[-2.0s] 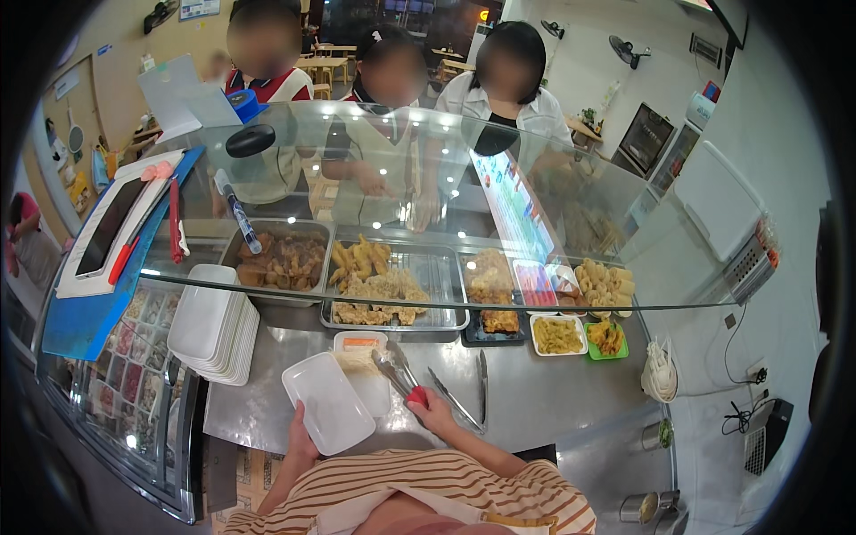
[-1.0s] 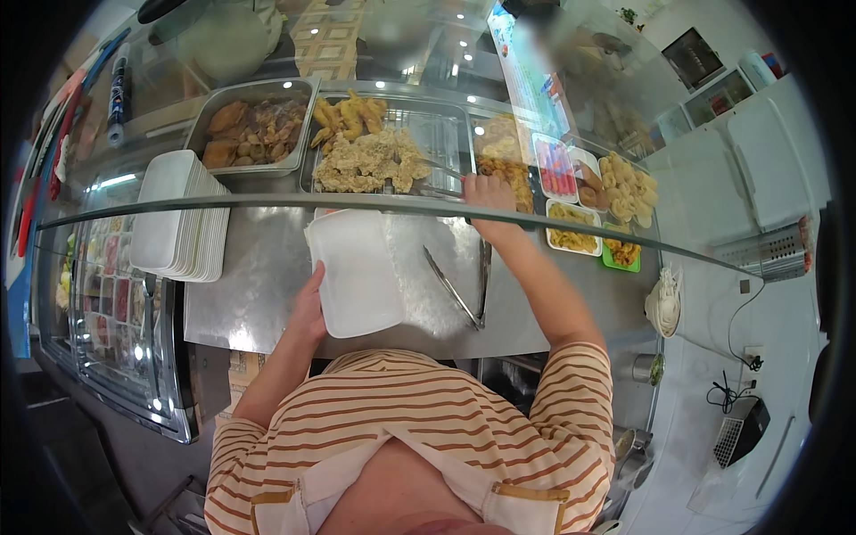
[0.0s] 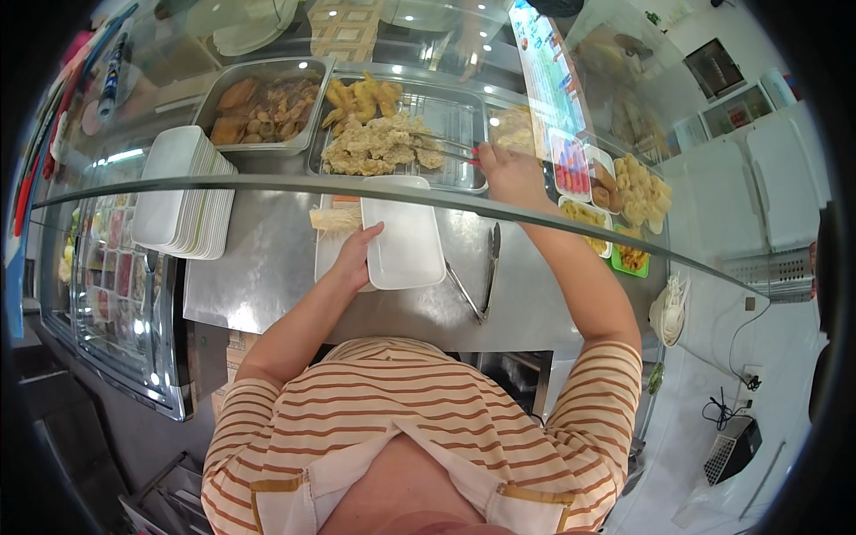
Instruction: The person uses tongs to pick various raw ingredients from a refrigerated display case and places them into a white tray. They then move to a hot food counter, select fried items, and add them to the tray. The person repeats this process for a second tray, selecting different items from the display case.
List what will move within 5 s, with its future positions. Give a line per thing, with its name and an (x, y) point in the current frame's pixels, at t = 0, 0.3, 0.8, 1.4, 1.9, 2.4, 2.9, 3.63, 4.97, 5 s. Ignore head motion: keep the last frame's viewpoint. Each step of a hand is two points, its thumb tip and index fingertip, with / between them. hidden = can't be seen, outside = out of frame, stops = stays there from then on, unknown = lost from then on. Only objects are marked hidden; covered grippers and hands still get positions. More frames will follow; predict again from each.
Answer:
white rectangular tray: (403, 233) (390, 244) (381, 252) (380, 239) (368, 243) (283, 277) (278, 272) (280, 274) (298, 267) (300, 266)
red-handled tongs: (452, 148) (434, 223) (451, 166) (459, 179) (409, 227) (408, 255) (387, 232) (398, 235) (431, 241) (432, 240)
small breaded chicken piece: (408, 138) (383, 215) (374, 228) (373, 214) (369, 222) hidden hidden hidden hidden hidden
large breaded chicken piece: (428, 152) (428, 152) (427, 135) (415, 138) (352, 207) (270, 246) (268, 242) (267, 245) (279, 244) (279, 245)
left hand: (381, 227)/(391, 221) (371, 261)/(375, 230) (361, 270)/(365, 240) (360, 264)/(362, 228) (347, 271)/(352, 235) (269, 308)/(267, 278) (267, 296)/(266, 270) (247, 274)/(249, 283) (250, 270)/(250, 258) (250, 268)/(251, 258)
right hand: (486, 169)/(487, 157) (475, 232)/(475, 211) (472, 179)/(481, 180) (494, 191)/(499, 186) (460, 244)/(451, 215) (412, 288)/(416, 283) (387, 265)/(396, 261) (394, 271)/(402, 265) (410, 278)/(418, 271) (413, 277)/(422, 271)

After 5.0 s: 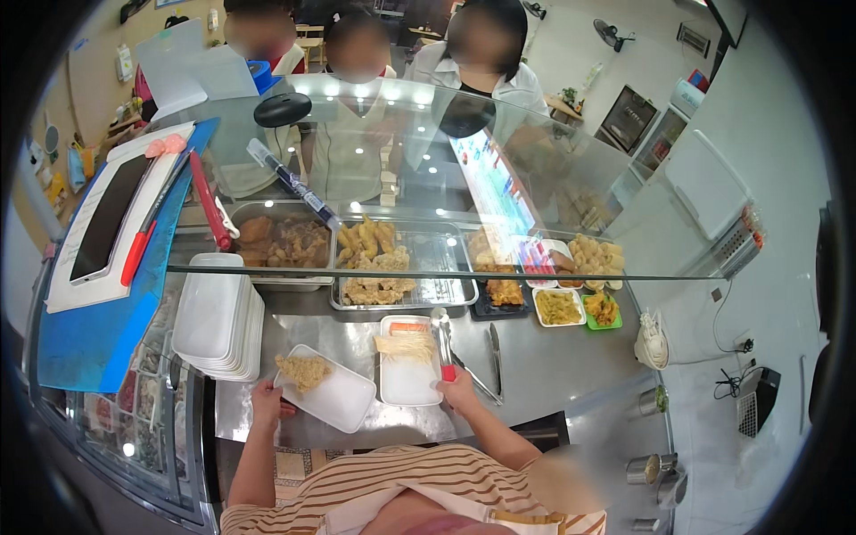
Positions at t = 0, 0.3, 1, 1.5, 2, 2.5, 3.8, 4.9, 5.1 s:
white rectangular tray: (326, 388) (334, 385) (338, 380) (377, 377) (498, 429) (539, 447) (458, 354) (546, 408) (555, 425)
white tray with enoki mushrooms and crab stick: (408, 360) (424, 360) (438, 358) (463, 367) (542, 457) (597, 476) (606, 442) stops
red-handled tongs: (443, 348) (464, 352) (474, 347) (504, 357) (581, 468) (623, 486) hidden (612, 459) (608, 461)
large breaded chicken piece: (304, 370) (307, 375) (309, 382) (347, 369) (493, 414) (533, 426) (437, 335) (541, 382) (552, 400)
left hand: (280, 391)/(278, 383) (289, 400)/(293, 391) (304, 414)/(306, 406) (333, 403)/(336, 394) (462, 426)/(470, 421) (508, 433)/(513, 430) (416, 354)/(421, 346) (519, 386)/(523, 384) (531, 403)/(534, 401)
right hand: (432, 381)/(439, 374) (447, 389)/(452, 381) (464, 385)/(467, 376) (490, 397)/(493, 388) (543, 492)/(552, 485) (594, 504)/(599, 501) (522, 281)/(523, 281) (602, 478)/(604, 484) (597, 480)/(599, 486)

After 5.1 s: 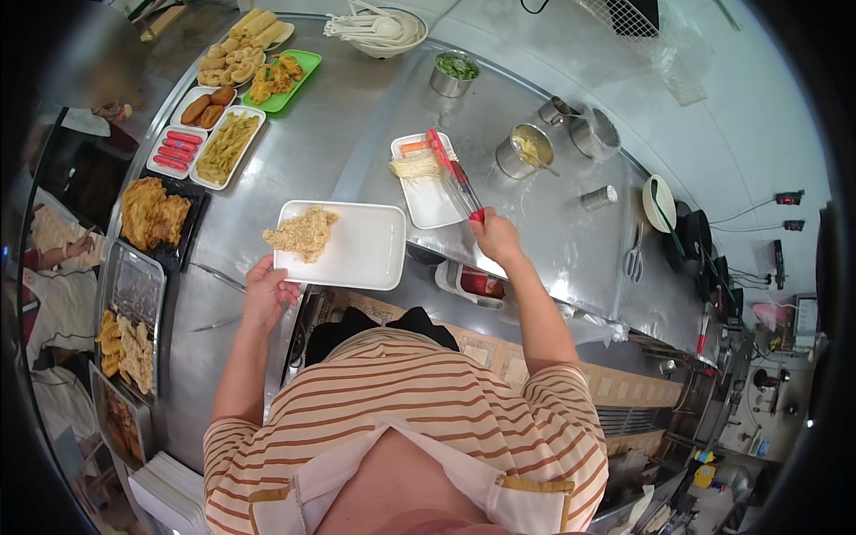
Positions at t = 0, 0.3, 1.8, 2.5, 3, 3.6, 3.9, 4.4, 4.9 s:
white rectangular tray: (340, 245) (340, 257) (316, 273) (315, 276) (321, 274) (330, 266) (324, 275) (332, 269) (330, 265)
red-handled tongs: (464, 189) (466, 194) (472, 190) (472, 190) (478, 196) (510, 188) (473, 187) (472, 183) (476, 179)
large breaded chicken piece: (304, 234) (302, 252) (282, 277) (280, 277) (284, 274) (293, 267) (286, 274) (296, 268) (294, 268)
red wrapped sausage: (440, 151) (445, 153) (447, 158) (448, 155) (450, 159) (446, 176) stops
left hand: (284, 271)/(289, 260) (289, 290)/(293, 280) (281, 319)/(283, 302) (278, 319)/(281, 304) (284, 317)/(287, 300) (287, 309)/(289, 294) (278, 315)/(280, 303) (292, 311)/(294, 296) (288, 309)/(291, 295)
right hand: (473, 222)/(486, 219) (474, 223)/(484, 220) (486, 219)/(490, 216) (486, 219)/(490, 217) (487, 218)/(491, 217) (502, 212)/(505, 211) (472, 215)/(473, 212) (467, 207)/(472, 206) (470, 204)/(473, 202)

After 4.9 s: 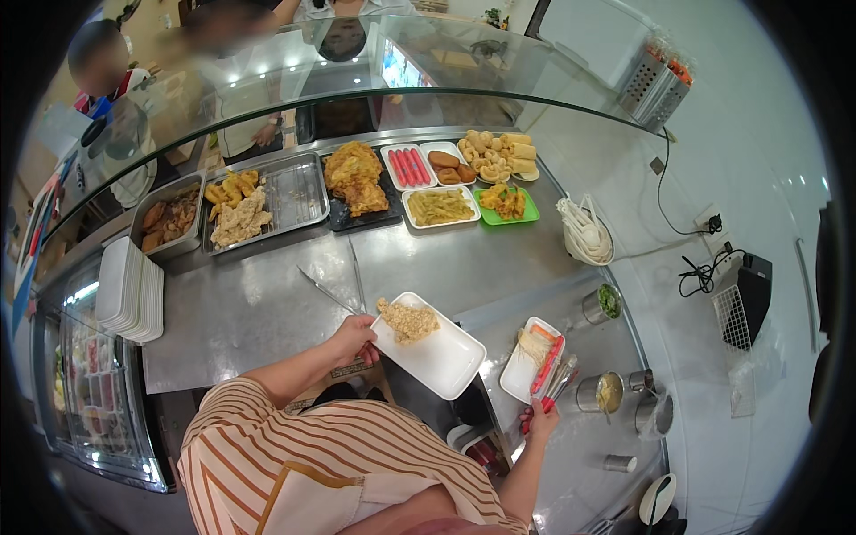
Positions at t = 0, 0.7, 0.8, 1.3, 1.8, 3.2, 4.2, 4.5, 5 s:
white rectangular tray: (428, 345) (428, 349) (427, 349) (428, 349) (430, 350) (429, 353) (438, 359) (453, 362) (456, 370)
white tray with enoki mushrooms and crab stick: (532, 360) (532, 360) (532, 360) (532, 360) (532, 360) (532, 360) (533, 385) (541, 411) (538, 392)
red-handled tongs: (555, 387) (557, 385) (556, 384) (556, 384) (556, 384) (556, 385) (561, 401) (563, 439) (555, 411)
large breaded chicken piece: (407, 321) (406, 325) (405, 325) (407, 325) (408, 326) (409, 328) (425, 329) (443, 333) (444, 342)
red wrapped sausage: (547, 365) (547, 365) (547, 365) (547, 365) (547, 365) (547, 365) (548, 389) (552, 418) (546, 400)
left hand: (374, 337)/(385, 332) (375, 342)/(386, 336) (374, 342)/(385, 336) (376, 341)/(385, 337) (376, 343)/(387, 337) (376, 343)/(385, 338) (389, 338)/(398, 335) (408, 339)/(418, 335) (414, 350)/(421, 348)
right hand: (536, 399)/(538, 400) (534, 400)/(538, 399) (534, 400)/(538, 399) (534, 401)/(539, 398) (534, 400)/(538, 399) (534, 399)/(538, 398) (528, 418)/(532, 411) (526, 449)/(533, 443) (528, 423)/(534, 425)

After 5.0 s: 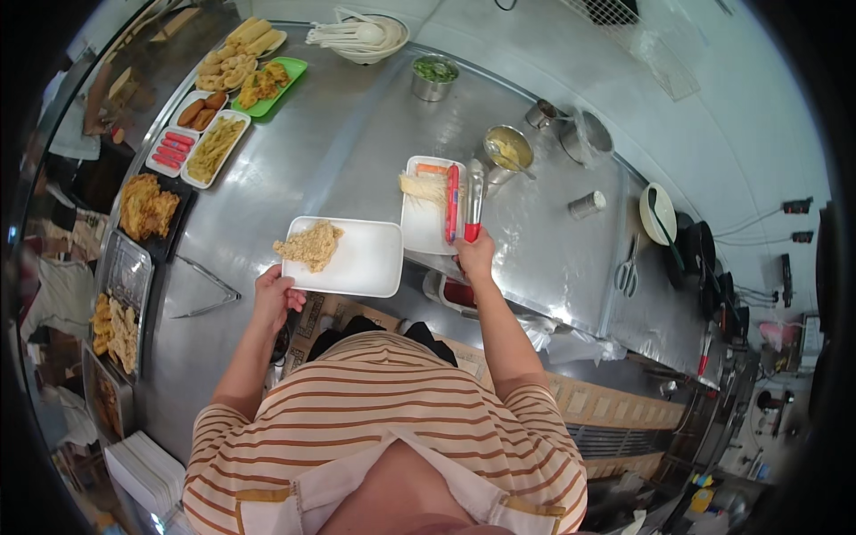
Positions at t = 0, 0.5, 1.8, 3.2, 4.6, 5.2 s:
white rectangular tray: (342, 257) (292, 275) (284, 284) (305, 286) (341, 255) (353, 255)
white tray with enoki mushrooms and crab stick: (433, 205) (417, 197) (417, 197) (417, 197) (447, 230) (468, 230)
red-handled tongs: (473, 205) (455, 170) (455, 188) (511, 184) (503, 221) (526, 229)
large breaded chicken piece: (309, 246) (258, 274) (251, 287) (269, 284) (309, 249) (319, 250)
red wrapped sausage: (452, 203) (445, 193) (448, 197) (430, 190) (469, 223) (491, 225)
left hand: (292, 280)/(297, 270) (254, 311)/(257, 301) (261, 312)/(265, 298) (263, 319)/(265, 306) (299, 278)/(303, 267) (319, 273)/(325, 261)
right hand: (458, 237)/(467, 232) (476, 196)/(486, 194) (470, 214)/(490, 202) (530, 187)/(529, 187) (486, 255)/(489, 252) (501, 259)/(504, 248)

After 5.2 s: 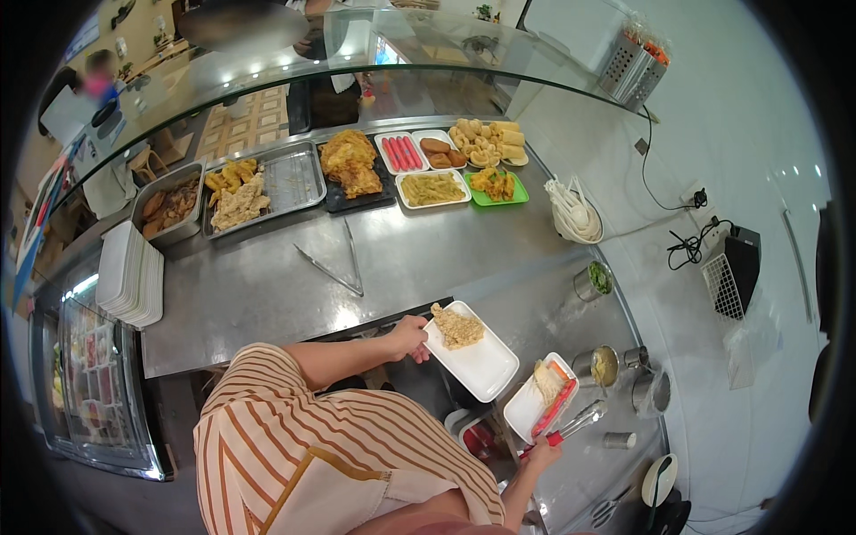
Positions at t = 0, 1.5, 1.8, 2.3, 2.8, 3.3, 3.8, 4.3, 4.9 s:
white rectangular tray: (471, 350) (575, 443) (574, 432) (574, 432) hidden hidden hidden hidden hidden
white tray with enoki mushrooms and crab stick: (540, 399) (579, 463) (580, 454) (589, 456) hidden hidden hidden hidden hidden
red-handled tongs: (572, 427) (593, 491) (595, 480) (609, 479) (311, 292) (245, 259) stops
plain steel tongs: (340, 263) (340, 263) (340, 263) (340, 263) (340, 263) (342, 255) (342, 249) (204, 323) (104, 385)
large breaded chicken piece: (456, 326) (578, 430) (576, 425) (576, 425) hidden hidden hidden hidden hidden
red wrapped sausage: (554, 408) (585, 474) (586, 466) (595, 467) hidden hidden hidden hidden hidden
white rectangular tray: (114, 266) (114, 266) (114, 266) (114, 266) (114, 266) (124, 262) (114, 275) (139, 457) outside
left hand: (425, 339)/(435, 335) (543, 428)/(546, 421) (539, 421)/(537, 414) (395, 368)/(396, 370) (148, 333)/(148, 330) (117, 295)/(111, 306) (98, 313)/(92, 307) (166, 493)/(149, 468) outside
right hand: (537, 436)/(545, 430) (558, 491)/(562, 492) (563, 483)/(569, 484) (581, 474)/(592, 479) (333, 326)/(355, 302) (352, 280)/(369, 255) (362, 272)/(372, 245) (232, 341)/(235, 319) (126, 398)/(130, 389)

